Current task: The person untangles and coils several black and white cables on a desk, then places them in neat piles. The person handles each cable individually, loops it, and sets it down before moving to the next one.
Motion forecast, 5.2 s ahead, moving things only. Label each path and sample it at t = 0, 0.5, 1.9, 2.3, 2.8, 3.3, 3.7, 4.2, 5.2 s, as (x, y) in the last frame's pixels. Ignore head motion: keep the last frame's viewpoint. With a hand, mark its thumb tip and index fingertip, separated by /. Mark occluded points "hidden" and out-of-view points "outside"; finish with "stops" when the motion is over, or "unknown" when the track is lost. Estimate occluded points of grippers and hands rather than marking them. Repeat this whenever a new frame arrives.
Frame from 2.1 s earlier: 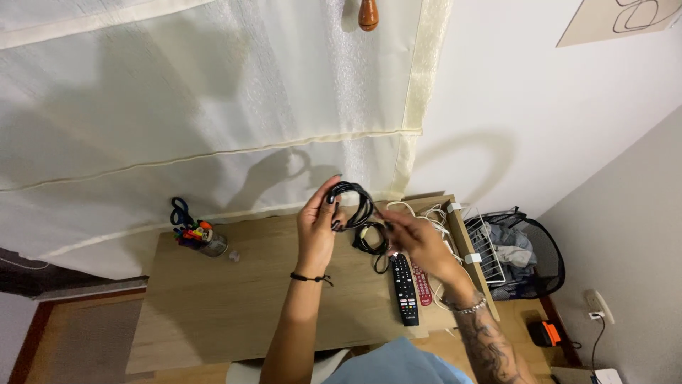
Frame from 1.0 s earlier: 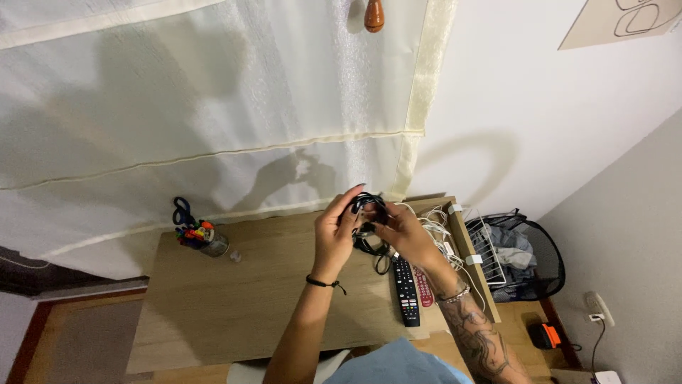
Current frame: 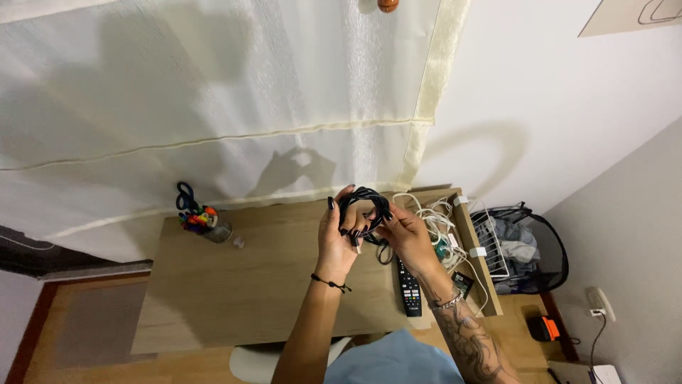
coiled black cable: (363, 213) (367, 238) (343, 232) stops
short black USB cable: (384, 254) (384, 254) (384, 254) (387, 259) (387, 247) (362, 250) (365, 260) (369, 250) (365, 250)
left hand: (333, 204)/(350, 188) (352, 224)/(360, 215) (360, 242)/(357, 236) (382, 263)/(379, 259) (377, 258)/(375, 255) (346, 251)/(355, 256) (360, 261)/(368, 259) (362, 251)/(364, 246) (355, 258)/(357, 258)
right hand: (387, 213)/(377, 200) (381, 239)/(375, 225) (421, 301)/(417, 290) (420, 299)/(419, 289) (398, 252)/(399, 244) (389, 239)/(382, 239) (373, 270)/(364, 266) (374, 256)/(380, 244) (384, 241)/(380, 241)

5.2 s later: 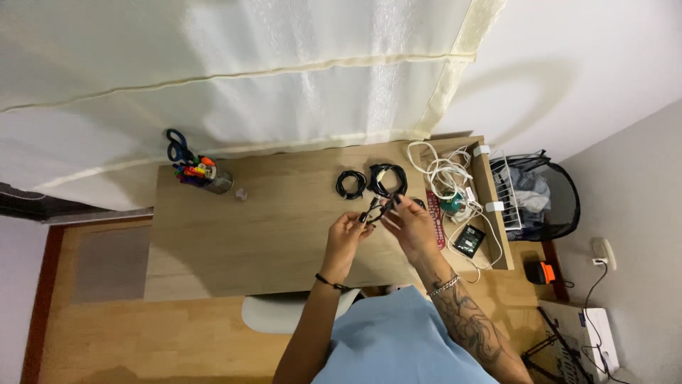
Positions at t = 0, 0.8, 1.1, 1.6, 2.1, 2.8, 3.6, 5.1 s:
short black USB cable: (376, 211) (353, 192) (353, 185) (350, 188) (351, 182) (366, 183) stops
white cable with green charger: (452, 196) (452, 196) (452, 196) (452, 196) (452, 196) (458, 184) (551, 122) (530, 182)
thick white extension cord: (439, 169) (439, 169) (439, 169) (439, 169) (439, 169) (439, 169) (542, 133) (520, 198)
left hand: (363, 217)/(365, 217) (354, 185)/(353, 183) (351, 178)/(349, 175) (354, 188)/(352, 186) (353, 186)/(343, 182) (349, 233)/(348, 226) (448, 210)/(446, 199) (537, 158)/(542, 154)
right hand: (396, 200)/(391, 200) (434, 265)/(435, 255) (441, 270)/(444, 261) (429, 270)/(433, 257) (460, 236)/(462, 227) (476, 158)/(465, 153) (630, 52)/(649, 33) (551, 152)/(512, 165)

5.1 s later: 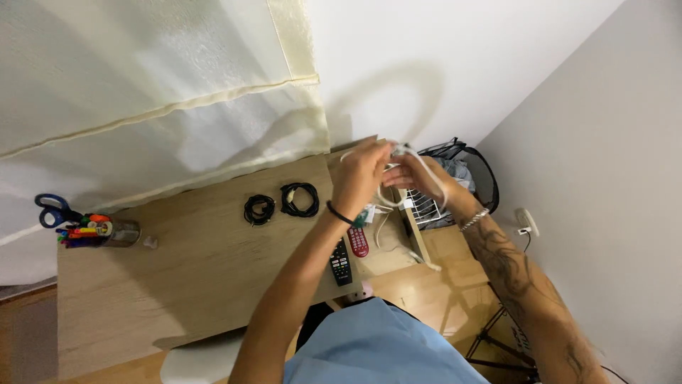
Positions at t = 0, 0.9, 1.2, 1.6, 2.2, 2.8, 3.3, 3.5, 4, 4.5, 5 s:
white cable with green charger: (396, 179) (242, 125) (134, 137) (70, 176) (159, 230) (199, 250) (260, 285) (262, 258) (281, 239) (237, 262) (280, 205)
thick white extension cord: (386, 197) (331, 202) stops
left hand: (388, 158)/(393, 153) (98, 6)/(153, 70) outside outside (164, 216)/(172, 215) (209, 231)/(217, 214) (264, 297)/(271, 288) (250, 239)/(252, 233) (291, 262)/(295, 241) (226, 228)/(227, 219) (279, 223)/(288, 218)
right hand: (404, 149)/(383, 165) (429, 177)/(412, 185) (353, 182)/(345, 190) (286, 206)/(279, 217) (224, 237)/(202, 230) (265, 251)/(233, 246) (285, 211)/(269, 218) (283, 241)/(272, 267) (290, 135)/(276, 114) (260, 236)/(244, 281) (288, 126)/(279, 125)

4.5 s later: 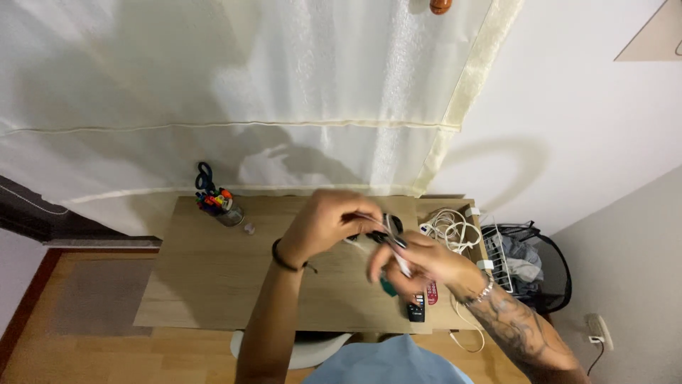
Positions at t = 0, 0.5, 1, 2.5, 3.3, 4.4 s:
white cable with green charger: (390, 253) (422, 218) (387, 237) (373, 218) (382, 213) (375, 217)
left hand: (378, 224)/(382, 216) (397, 237)/(403, 236) (384, 242)/(389, 215) (350, 199)/(360, 206) (358, 203)/(367, 200) (355, 196)/(360, 209)
right hand: (406, 237)/(376, 275) (461, 154)/(453, 151) (392, 268)/(411, 281) (402, 229)/(399, 225) (380, 238)/(380, 217) (426, 234)/(407, 224)

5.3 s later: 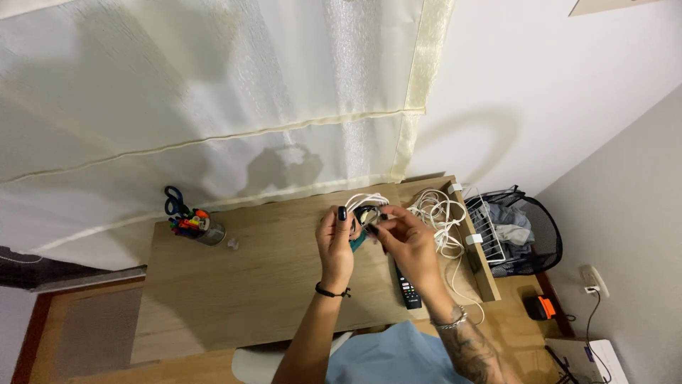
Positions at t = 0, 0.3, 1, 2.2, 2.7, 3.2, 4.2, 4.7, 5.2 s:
white cable with green charger: (364, 217) (364, 215) (357, 221) (368, 223) (361, 219) (346, 227) (338, 259) (335, 240) (300, 241)
left hand: (342, 209)/(352, 229) (345, 210)/(354, 231) (336, 198)/(344, 204) (336, 198)/(350, 206) (327, 199)/(341, 206) (312, 205)/(327, 206) (320, 240)/(325, 242) (301, 263)/(293, 258) (304, 251)/(299, 244)
right hand: (374, 231)/(382, 212) (373, 230)/(379, 211) (386, 258)/(362, 242) (392, 232)/(391, 222) (386, 242)/(386, 206) (355, 264)/(354, 238) (349, 265)/(345, 256) (337, 250)/(347, 232) (319, 278)/(309, 254)

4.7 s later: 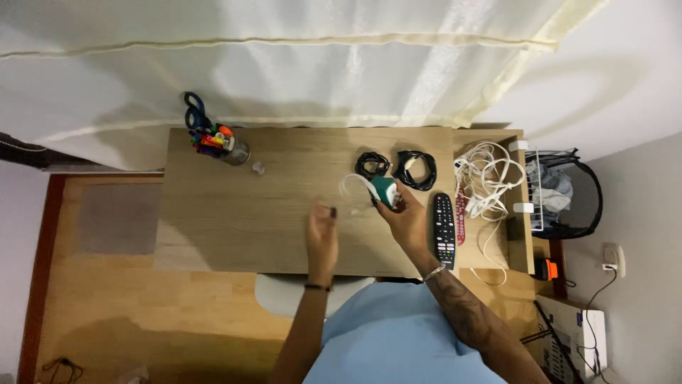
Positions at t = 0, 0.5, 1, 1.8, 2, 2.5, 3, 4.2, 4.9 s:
white cable with green charger: (375, 192) (333, 184) (343, 173) (337, 166) (337, 166) (337, 166) (337, 166) (337, 166) hidden
thick white extension cord: (489, 176) (489, 176) (489, 176) (489, 176) (489, 176) (476, 174) (513, 172) (599, 196) (410, 148)
thin white cable with white charger: (488, 229) (488, 229) (488, 229) (488, 229) (488, 229) (488, 229) hidden (511, 249) (518, 252)
left hand: (338, 212)/(326, 204) (335, 196)/(330, 186) (335, 174)/(332, 173) (334, 199)/(325, 194) (362, 223)/(354, 217) (371, 239)/(369, 234) (440, 207)/(438, 197) (577, 157)/(605, 158) (376, 150)/(409, 127)
right hand: (375, 204)/(388, 185) (347, 227)/(342, 201) (414, 281)/(415, 253) (462, 252)/(465, 238) (499, 231)/(497, 223) (453, 180)/(454, 176) (542, 158)/(539, 163) outside (567, 192)/(539, 169)

